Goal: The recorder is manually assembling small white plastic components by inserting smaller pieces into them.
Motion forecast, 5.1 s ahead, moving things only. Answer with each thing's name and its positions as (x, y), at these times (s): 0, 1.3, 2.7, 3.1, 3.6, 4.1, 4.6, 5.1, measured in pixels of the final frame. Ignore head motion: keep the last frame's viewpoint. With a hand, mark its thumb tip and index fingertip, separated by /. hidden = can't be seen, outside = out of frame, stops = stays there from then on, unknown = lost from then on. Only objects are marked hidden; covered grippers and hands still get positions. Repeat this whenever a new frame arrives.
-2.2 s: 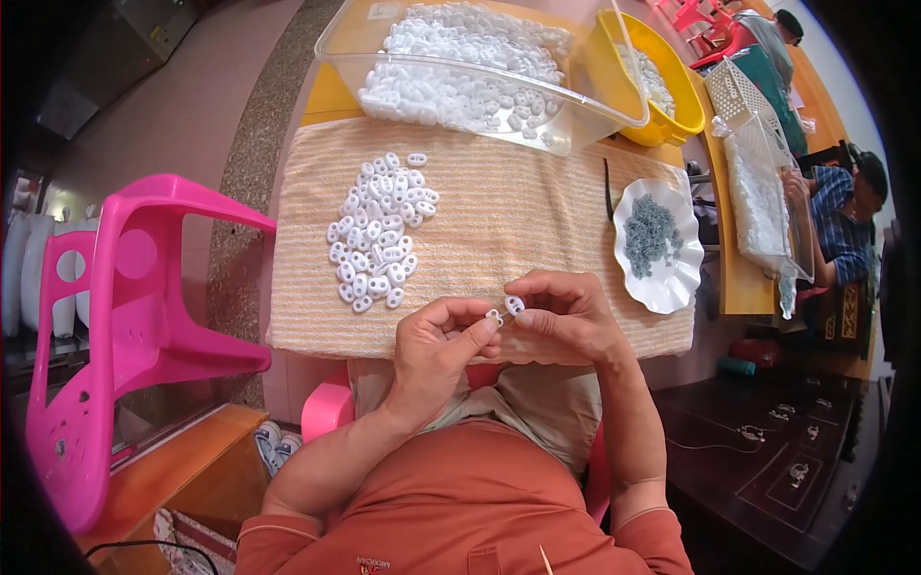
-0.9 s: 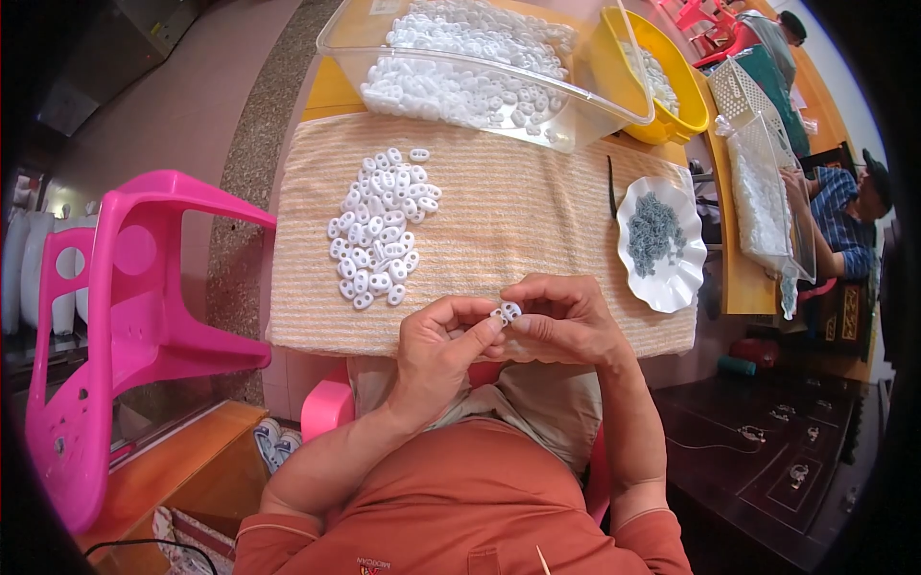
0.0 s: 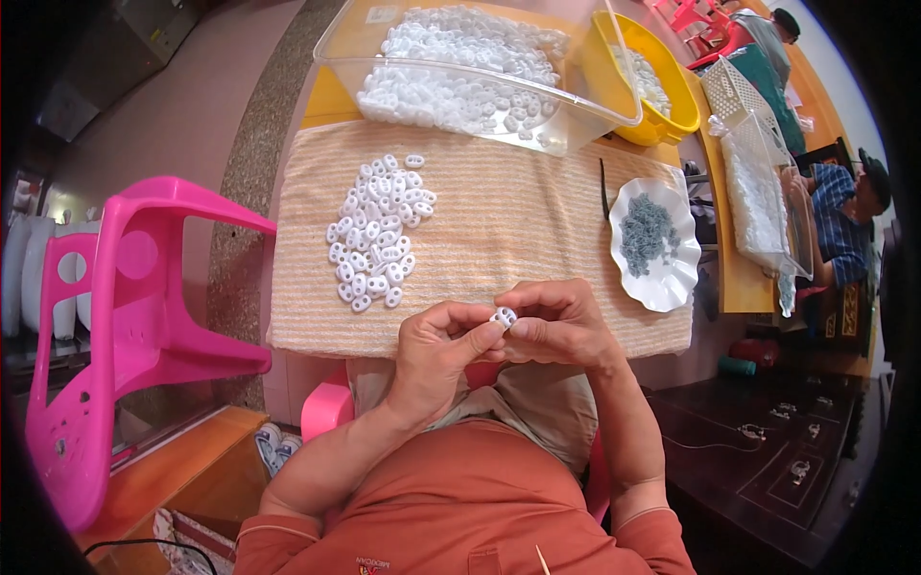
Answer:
white oval two-hole plastic shell: hidden hidden hidden hidden (432, 197) (438, 218) (441, 222) (423, 220)
left hand: (493, 326)/(493, 313) (495, 336)/(487, 330) (499, 330)/(500, 331) stops
right hand: (514, 325)/(500, 303) (509, 347)/(497, 319) (685, 112)/(681, 108) (617, 160)/(615, 146) (439, 219)/(441, 192) (447, 222)/(458, 214) (456, 225)/(449, 218) (466, 173)/(463, 157)

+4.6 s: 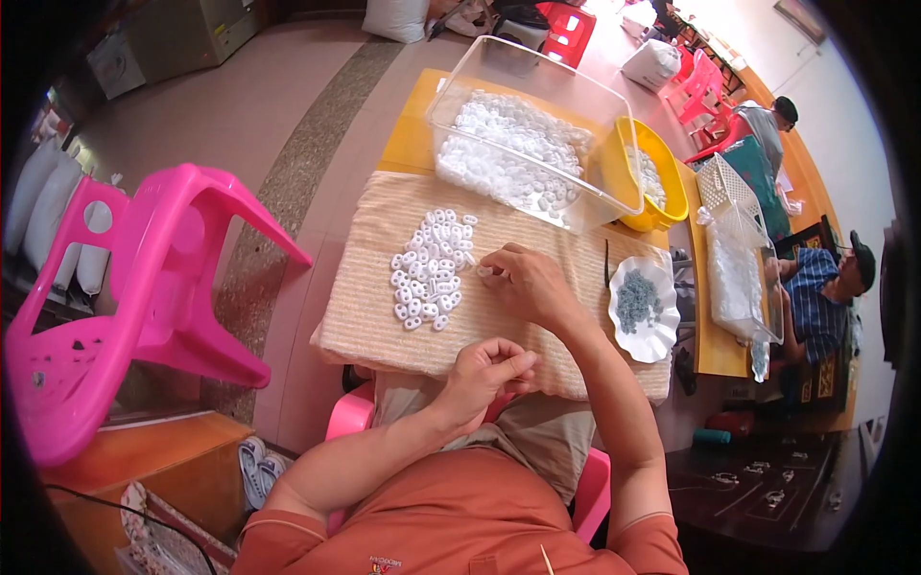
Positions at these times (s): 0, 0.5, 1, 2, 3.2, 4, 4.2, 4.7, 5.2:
handful of white plastic shells: hidden hidden hidden hidden (585, 121) (605, 136) (573, 255) (555, 307) (557, 311)
left hand: (528, 356)/(525, 358) (528, 354)/(526, 356) (532, 363)/(531, 366) (538, 370)/(538, 375) (526, 359)/(528, 363) (522, 355)/(523, 358) stops
right hand: (495, 275)/(489, 269) (519, 234)/(518, 222) (567, 216)/(571, 212) (523, 193)/(516, 183) (580, 100)/(566, 97) (591, 139)/(578, 135) (555, 269)/(544, 268) (552, 318)/(545, 309) (564, 322)/(560, 298)

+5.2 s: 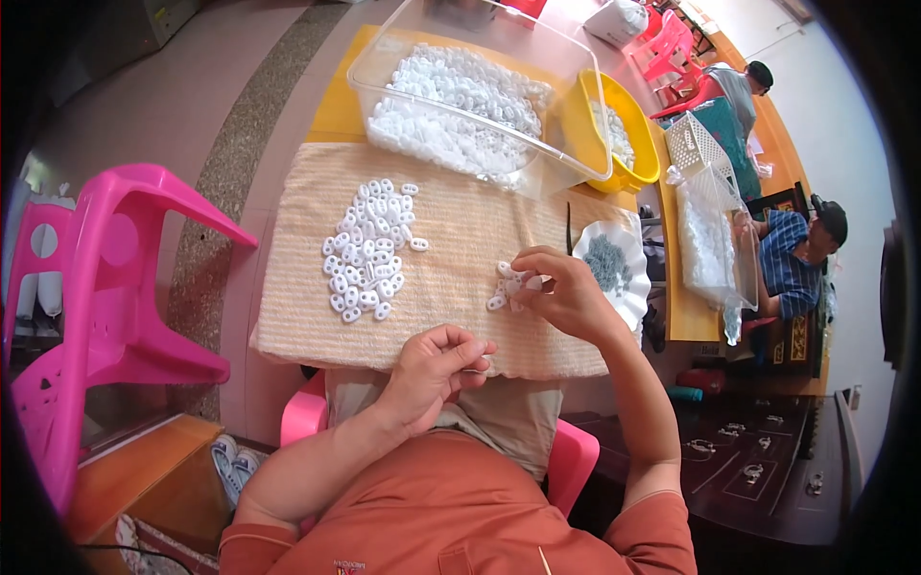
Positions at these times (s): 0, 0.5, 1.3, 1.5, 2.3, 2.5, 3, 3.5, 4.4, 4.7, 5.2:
right hand: (523, 299)/(517, 272) (533, 300)/(526, 287) (538, 311)/(521, 294) (530, 316)/(521, 300) (536, 318)/(539, 302) (535, 314)/(538, 300) (540, 312)/(544, 303) (528, 301)/(529, 287) (510, 340)/(508, 331) (498, 364)/(490, 352) (504, 364)/(501, 360)

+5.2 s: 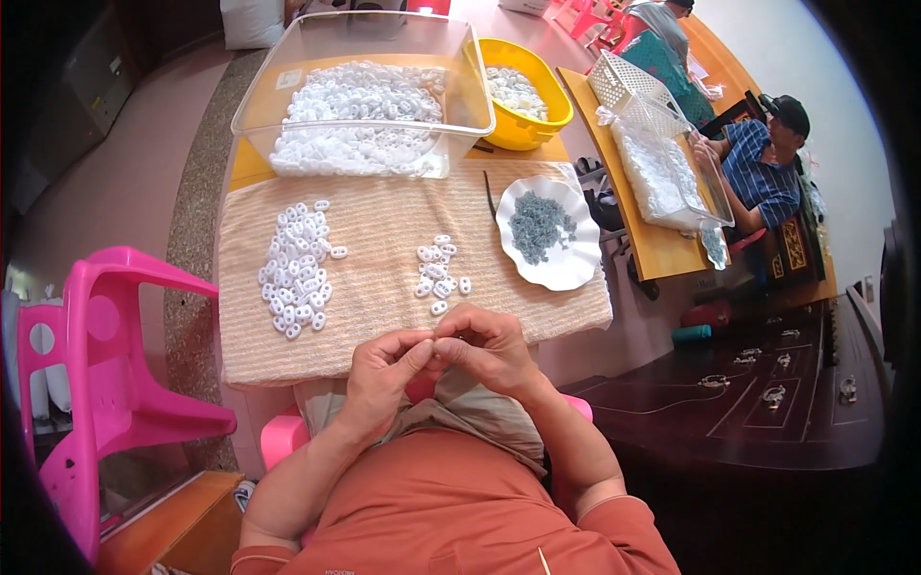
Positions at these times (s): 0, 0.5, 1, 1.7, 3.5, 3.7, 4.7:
right hand: (442, 344)/(439, 341) (439, 343)/(438, 343) (553, 269)/(555, 257) (554, 257)/(555, 244) (566, 255)/(560, 247) (564, 248)/(561, 242) (455, 337)/(452, 342)

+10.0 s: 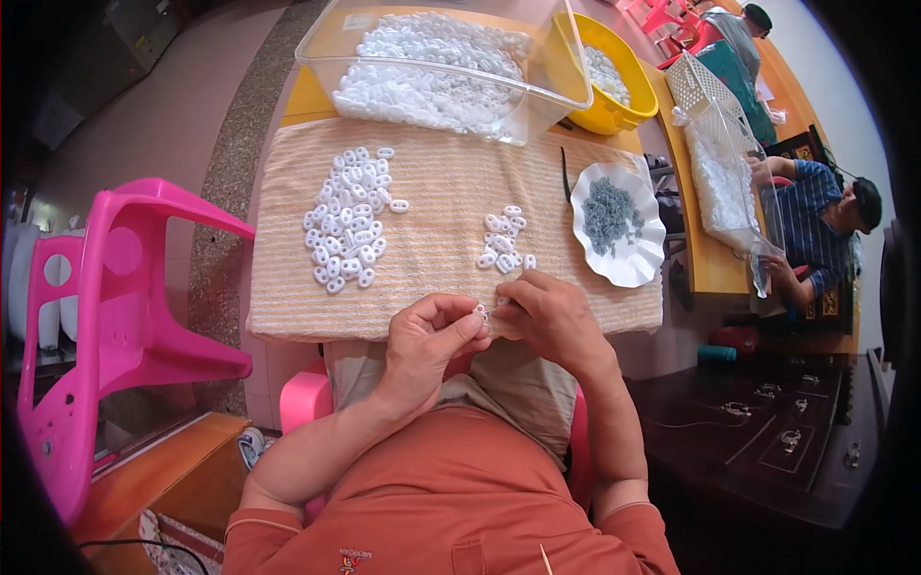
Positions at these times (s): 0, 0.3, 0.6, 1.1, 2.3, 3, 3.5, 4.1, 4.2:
white oval two-hole plastic shell: (502, 298) (507, 294) (513, 291) (507, 302) (501, 307) (494, 314) stops
right hand: (509, 309)/(508, 294) (514, 299)/(512, 290) (515, 301)/(511, 279) (509, 313)/(504, 286) (508, 320)/(495, 292) (502, 327)/(489, 298) (500, 329)/(488, 299) stops

